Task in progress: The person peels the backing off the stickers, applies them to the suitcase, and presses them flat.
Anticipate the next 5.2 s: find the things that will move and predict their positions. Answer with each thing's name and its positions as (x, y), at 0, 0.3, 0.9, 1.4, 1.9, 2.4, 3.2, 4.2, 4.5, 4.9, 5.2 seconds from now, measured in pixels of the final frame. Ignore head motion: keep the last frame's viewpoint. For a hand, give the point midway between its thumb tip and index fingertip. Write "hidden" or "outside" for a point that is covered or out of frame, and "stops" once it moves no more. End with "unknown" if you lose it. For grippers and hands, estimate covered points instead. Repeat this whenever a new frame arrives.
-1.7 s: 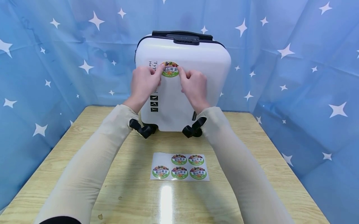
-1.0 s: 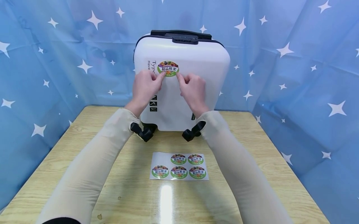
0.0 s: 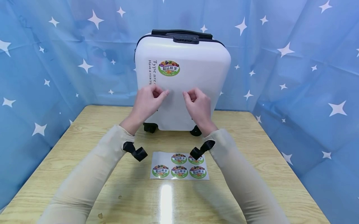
left hand: (171, 94) (172, 100) (172, 110) (173, 120) (175, 130) (175, 136) (174, 150) (170, 159) (170, 159) (170, 157) (171, 155)
right hand: (189, 94) (189, 99) (187, 110) (186, 119) (188, 126) (186, 131) (183, 143) (183, 152) (183, 153) stops

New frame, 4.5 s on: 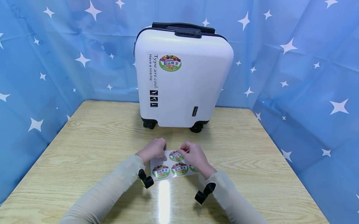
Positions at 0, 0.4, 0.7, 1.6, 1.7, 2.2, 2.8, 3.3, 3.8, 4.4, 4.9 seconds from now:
left hand: (170, 156) (170, 155) (171, 153) (175, 150) (176, 150) (178, 150) stops

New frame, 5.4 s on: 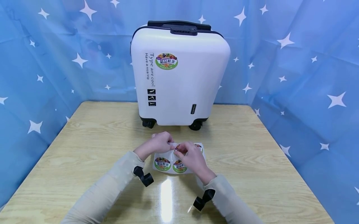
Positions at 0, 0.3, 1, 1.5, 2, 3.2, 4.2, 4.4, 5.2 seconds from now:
white sticker backing sheet: (179, 159) (179, 157) (180, 156) (179, 154) (181, 153) (181, 150) (179, 150) (179, 152) (179, 160)
oval fruit sticker: (180, 149) (180, 148) (182, 146) (183, 146) (185, 144) (190, 144) (195, 141) (195, 141) (193, 135)
left hand: (179, 148) (179, 148) (181, 148) (181, 148) (181, 146) (178, 143) (175, 142) (176, 142) (181, 134)
right hand: (181, 152) (181, 152) (182, 149) (183, 149) (186, 148) (199, 146) (207, 141) (207, 141) (204, 136)

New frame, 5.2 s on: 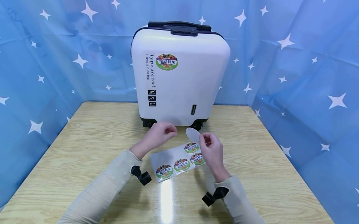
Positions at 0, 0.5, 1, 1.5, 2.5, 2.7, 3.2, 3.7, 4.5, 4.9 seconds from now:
oval fruit sticker: (194, 135) (190, 131) (187, 132) (187, 127) (184, 131) (183, 132) (183, 130) (186, 128) (186, 121) (186, 117)
left hand: (181, 134) (189, 131) (190, 127) (189, 128) (186, 131) (185, 132) (185, 130) (185, 128) (184, 117) (183, 115)
right hand: (204, 137) (200, 133) (194, 134) (189, 136) (197, 130) (197, 131) (196, 133) (196, 132) (198, 124) (200, 119)

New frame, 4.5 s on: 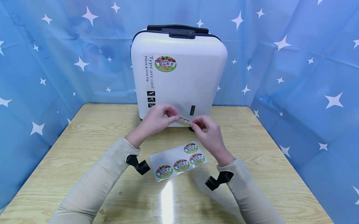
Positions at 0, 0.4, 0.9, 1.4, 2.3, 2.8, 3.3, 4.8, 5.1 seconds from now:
oval fruit sticker: (184, 121) (184, 117) (185, 111) (185, 106) (186, 95) (187, 87) (187, 81) (189, 67) (188, 66)
left hand: (183, 117) (182, 115) (180, 110) (180, 105) (181, 94) (182, 87) (182, 79) (186, 64) (185, 63)
right hand: (196, 124) (198, 119) (199, 114) (200, 108) (201, 95) (202, 88) (202, 82) (203, 67) (203, 66)

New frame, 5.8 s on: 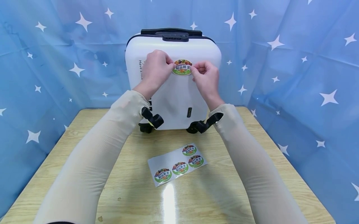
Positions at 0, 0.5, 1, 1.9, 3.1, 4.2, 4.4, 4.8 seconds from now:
right hand: (197, 67) (197, 66) (197, 66) (199, 69) (195, 65) (191, 75) (191, 76) (191, 78)

